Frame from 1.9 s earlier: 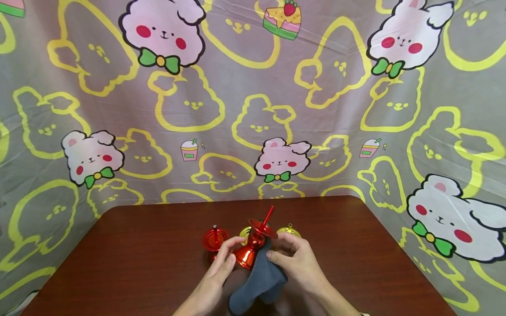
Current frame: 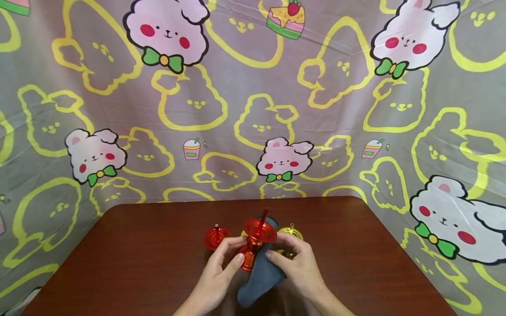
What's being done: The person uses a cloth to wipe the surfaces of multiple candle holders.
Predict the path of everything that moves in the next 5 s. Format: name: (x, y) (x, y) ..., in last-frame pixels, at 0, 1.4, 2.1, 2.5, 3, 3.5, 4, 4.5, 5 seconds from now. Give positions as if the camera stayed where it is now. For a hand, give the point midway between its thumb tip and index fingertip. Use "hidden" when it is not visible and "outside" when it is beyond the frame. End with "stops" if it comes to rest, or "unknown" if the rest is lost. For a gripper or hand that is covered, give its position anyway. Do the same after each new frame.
red metal candle holder: (255, 241) (252, 247) (255, 241) (255, 242) (255, 243) (252, 247) (250, 250) stops
left hand: (246, 249) (249, 249) (249, 253) (249, 255) (252, 254) (252, 258) (250, 260) (250, 258) (250, 255)
right hand: (266, 246) (264, 251) (268, 245) (268, 246) (267, 248) (264, 251) (259, 253) stops

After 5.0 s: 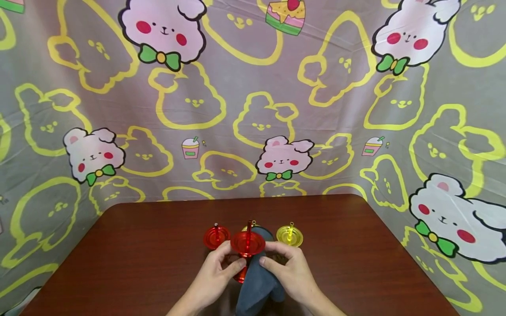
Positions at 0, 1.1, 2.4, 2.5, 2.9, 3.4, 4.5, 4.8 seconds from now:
red metal candle holder: (246, 252) (243, 253) (239, 248) (238, 249) (239, 250) (240, 252) (229, 250) (197, 243)
dark blue-gray cloth: (259, 282) (257, 284) (250, 287) (250, 287) (250, 290) (255, 294) (256, 295) (262, 291)
left hand: (249, 255) (246, 254) (243, 245) (244, 246) (244, 248) (244, 251) (233, 250) (201, 243)
right hand: (257, 255) (257, 256) (262, 249) (259, 250) (253, 254) (253, 260) (253, 267) (263, 265)

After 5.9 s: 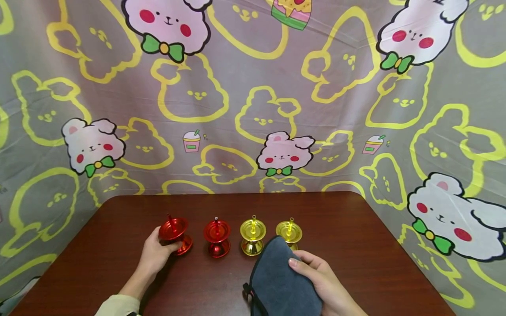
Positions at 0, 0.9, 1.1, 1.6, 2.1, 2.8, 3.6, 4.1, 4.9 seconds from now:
red metal candle holder: (217, 238) (217, 238) (217, 238) (217, 238) (217, 238) (213, 237) (216, 240) (214, 245) (239, 272)
left hand: (176, 238) (168, 238) (164, 242) (198, 250) (209, 237) (217, 240) (219, 237) (220, 239) (249, 265)

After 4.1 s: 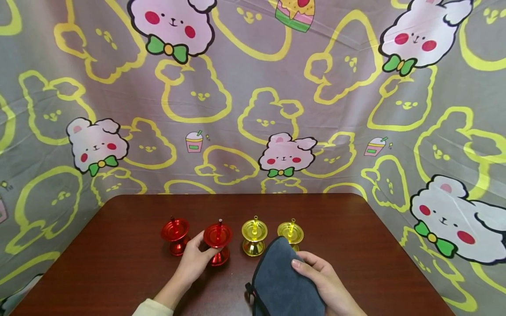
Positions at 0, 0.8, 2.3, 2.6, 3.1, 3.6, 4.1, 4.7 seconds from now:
red metal candle holder: (217, 243) (242, 266) (245, 277) (244, 273) (244, 267) (242, 265) (243, 265) (244, 270)
dark blue-gray cloth: (285, 282) (284, 279) (279, 289) (276, 289) (276, 286) stops
left hand: (221, 239) (250, 264) (254, 280) (253, 274) (249, 274) (247, 269) (249, 270) (251, 274)
right hand: (290, 260) (286, 253) (256, 272) (256, 272) (261, 269) (268, 261) (262, 266) (260, 256)

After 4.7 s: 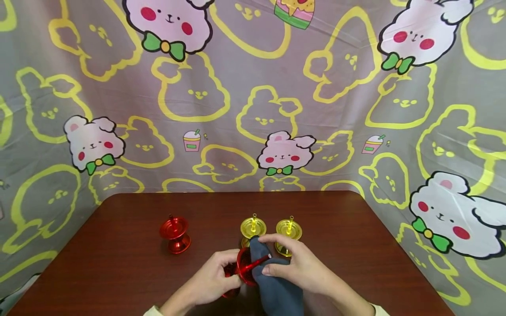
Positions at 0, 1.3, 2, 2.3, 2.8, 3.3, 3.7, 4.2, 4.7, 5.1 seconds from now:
red metal candle holder: (243, 270) (246, 270) (248, 263) (249, 261) (248, 262) (248, 260) (248, 261) (249, 263) (249, 257) (248, 257)
left hand: (250, 274) (253, 274) (253, 270) (255, 269) (253, 265) (254, 264) (255, 262) (253, 269) (255, 261) (253, 260)

